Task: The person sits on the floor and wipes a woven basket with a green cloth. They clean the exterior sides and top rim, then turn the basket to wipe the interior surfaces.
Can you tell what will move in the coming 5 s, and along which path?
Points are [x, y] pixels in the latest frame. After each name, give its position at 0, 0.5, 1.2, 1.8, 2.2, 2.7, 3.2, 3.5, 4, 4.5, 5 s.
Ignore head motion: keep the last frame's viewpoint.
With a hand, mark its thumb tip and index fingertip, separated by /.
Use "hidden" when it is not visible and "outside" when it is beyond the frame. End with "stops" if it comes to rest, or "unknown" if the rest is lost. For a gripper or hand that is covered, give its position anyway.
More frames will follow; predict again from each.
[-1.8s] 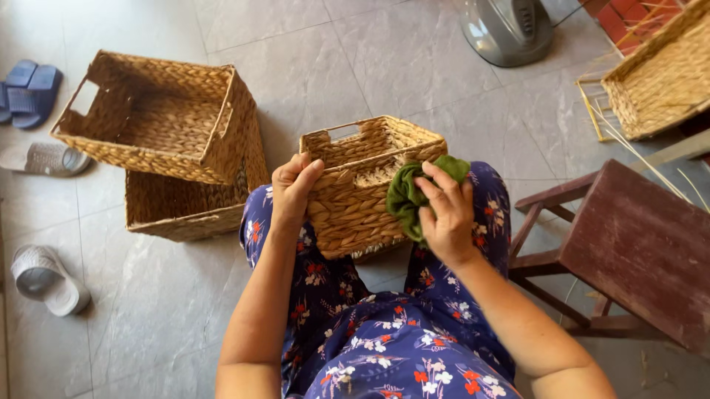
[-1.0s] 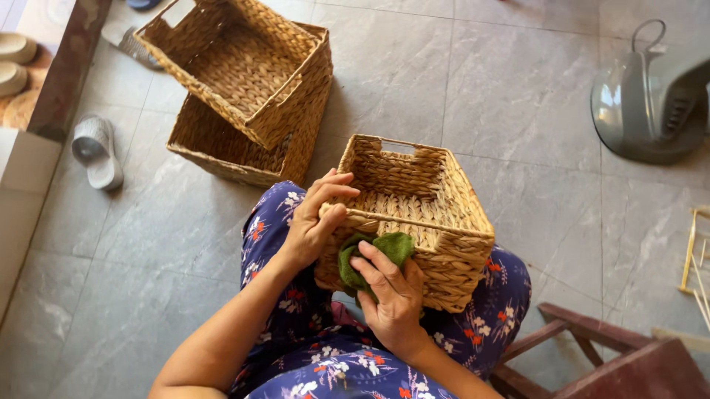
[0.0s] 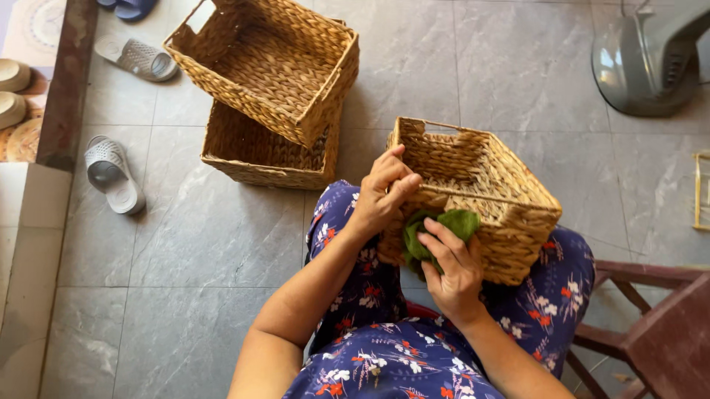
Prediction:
rectangular woven basket: [472, 199] [470, 199] [466, 202] [466, 212] [464, 213] [465, 210] [464, 213] [463, 212] stops
green cloth: [438, 235] [428, 221] [442, 232] [437, 218] [459, 253] [398, 237] [520, 247] [444, 232] [472, 242] [435, 249] [468, 250]
left hand: [416, 177]/[413, 183] [417, 158]/[404, 174] [395, 174]/[397, 178] [406, 163]/[407, 172] [405, 169]/[408, 175] [402, 162]/[409, 171] [409, 168]/[414, 169] [401, 166]/[407, 174] [404, 167]/[410, 172] [395, 162]/[405, 170] [402, 166]/[408, 172]
right hand: [426, 259]/[422, 236] [430, 241]/[421, 223] [433, 249]/[427, 232] [411, 243]/[400, 242] [467, 246]/[460, 225] [391, 256]/[382, 245] [529, 235]/[531, 217] [421, 244]/[421, 232] [487, 242]/[476, 227] [406, 259]/[392, 250] [481, 256]/[469, 247]

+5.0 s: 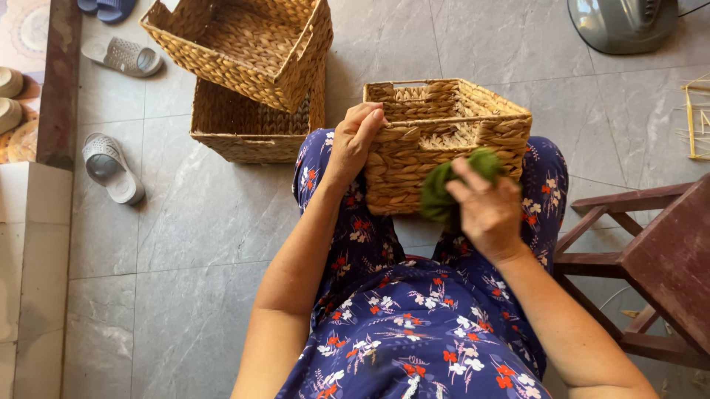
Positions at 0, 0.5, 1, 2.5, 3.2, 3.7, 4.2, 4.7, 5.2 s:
green cloth: [455, 186] [407, 171] [521, 162] [483, 162] [460, 187] [401, 199] [487, 185] [388, 184] [493, 164]
right hand: [468, 191]/[455, 182] [392, 190]/[377, 172] [540, 151]/[545, 127] [488, 162]/[489, 144] [451, 199]/[436, 191] [380, 226]/[364, 213] [483, 190]/[478, 181] [362, 202]/[348, 193] [491, 169]/[491, 153]

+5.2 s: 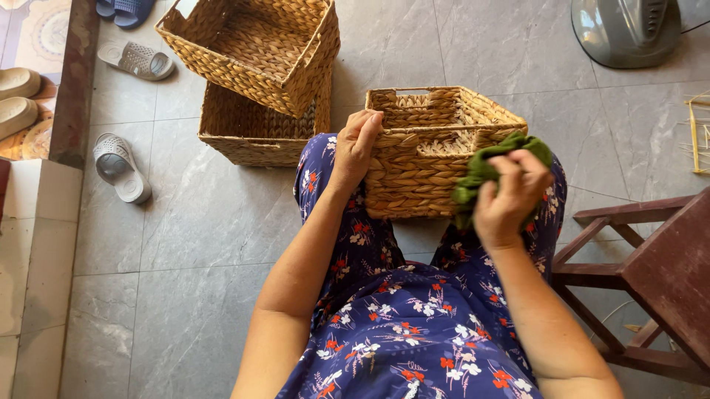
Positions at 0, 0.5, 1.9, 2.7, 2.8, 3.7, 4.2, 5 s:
rectangular woven basket: [442, 151] [444, 148] [442, 148] [442, 150] [443, 149] [440, 152] [440, 147] [471, 159]
green cloth: [495, 172] [417, 185] [469, 185] [484, 173] [465, 178] [483, 180] [449, 198] [546, 168]
left hand: [380, 111]/[386, 123] [377, 111]/[383, 124] [377, 111]/[382, 124] [379, 114]/[385, 120] [378, 114]/[384, 117] [377, 115]/[383, 122] [446, 128]/[435, 128] [360, 89]/[368, 122]
right hand: [492, 177]/[492, 160] [400, 203]/[390, 184] [431, 192]/[434, 177] [468, 175]/[476, 159] [418, 183]/[421, 166] [481, 181]/[490, 162] [434, 218]/[428, 198] [552, 162]/[565, 137]

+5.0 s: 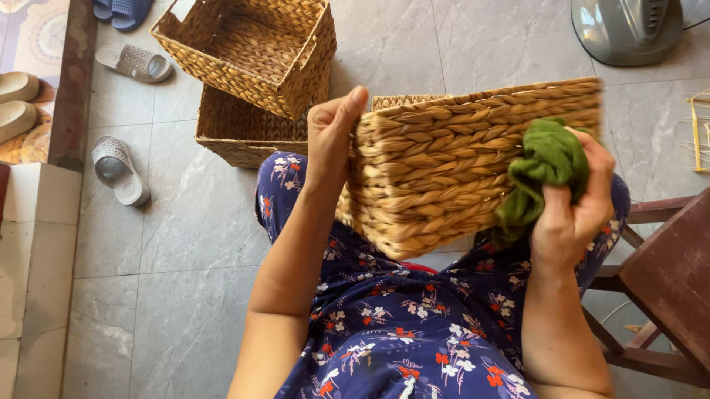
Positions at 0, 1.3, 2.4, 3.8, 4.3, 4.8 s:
green cloth: [541, 173] [416, 184] [428, 168] [551, 166] [394, 176] [563, 157]
left hand: [354, 94]/[363, 126] [351, 108]/[361, 139] [365, 116]/[372, 139] [372, 124]/[369, 147] stops
right hand: [548, 167]/[561, 142] [370, 216]/[359, 170] [390, 196]/[372, 162] [557, 144]/[568, 130] [358, 191]/[354, 169] [574, 130]/[587, 113]

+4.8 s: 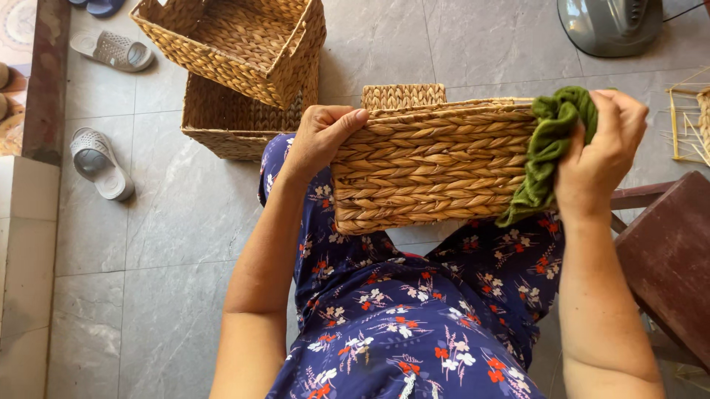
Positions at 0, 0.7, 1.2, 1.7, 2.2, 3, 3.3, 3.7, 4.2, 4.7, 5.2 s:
green cloth: [552, 144] [369, 196] [532, 168] [394, 156] [532, 151] [519, 161] [523, 153] [364, 187] [513, 175] [391, 159] [544, 156]
left hand: [363, 112]/[358, 137] [361, 112]/[365, 133] [360, 112]/[362, 134] [358, 111]/[357, 134] [357, 109]/[354, 133] [359, 112]/[341, 139] [356, 113]/[342, 139] [356, 112]/[346, 138] [358, 117]/[338, 141] [342, 107]/[353, 131] [354, 119]/[344, 143]
right hand: [563, 117]/[576, 100] [331, 230]/[314, 216] [519, 158]/[533, 141] [368, 197]/[352, 166] [515, 138]/[525, 123] [510, 133]/[525, 114] [502, 147]/[514, 126] [346, 216]/[340, 196] [511, 171]/[524, 146] [364, 191]/[356, 167] [558, 136]/[565, 115]

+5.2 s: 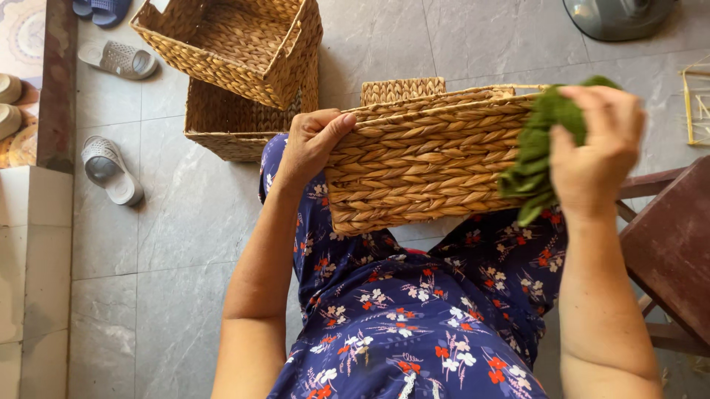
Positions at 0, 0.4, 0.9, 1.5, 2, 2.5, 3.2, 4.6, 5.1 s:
rectangular woven basket: [453, 157] [455, 155] [456, 156] [460, 155] [454, 155] [463, 139] [463, 145] [444, 151] [440, 154]
green cloth: [546, 146] [427, 144] [503, 157] [376, 199] [554, 167] [631, 168] [582, 170] [403, 171] [533, 128]
left hand: [351, 116]/[342, 141] [346, 111]/[351, 133] [353, 114]/[336, 139] [360, 116]/[359, 125] [544, 109]/[520, 110] [553, 48]/[516, 64] [379, 91]/[376, 108] [381, 108]/[376, 130] [381, 110]/[368, 133]
right hand: [561, 125]/[566, 102] [390, 176]/[381, 155] [512, 155]/[508, 130] [351, 238]/[334, 219] [564, 160]/[584, 147] [659, 153]/[670, 134] [601, 143]/[598, 137] [397, 199]/[374, 182] [528, 136]/[536, 127]

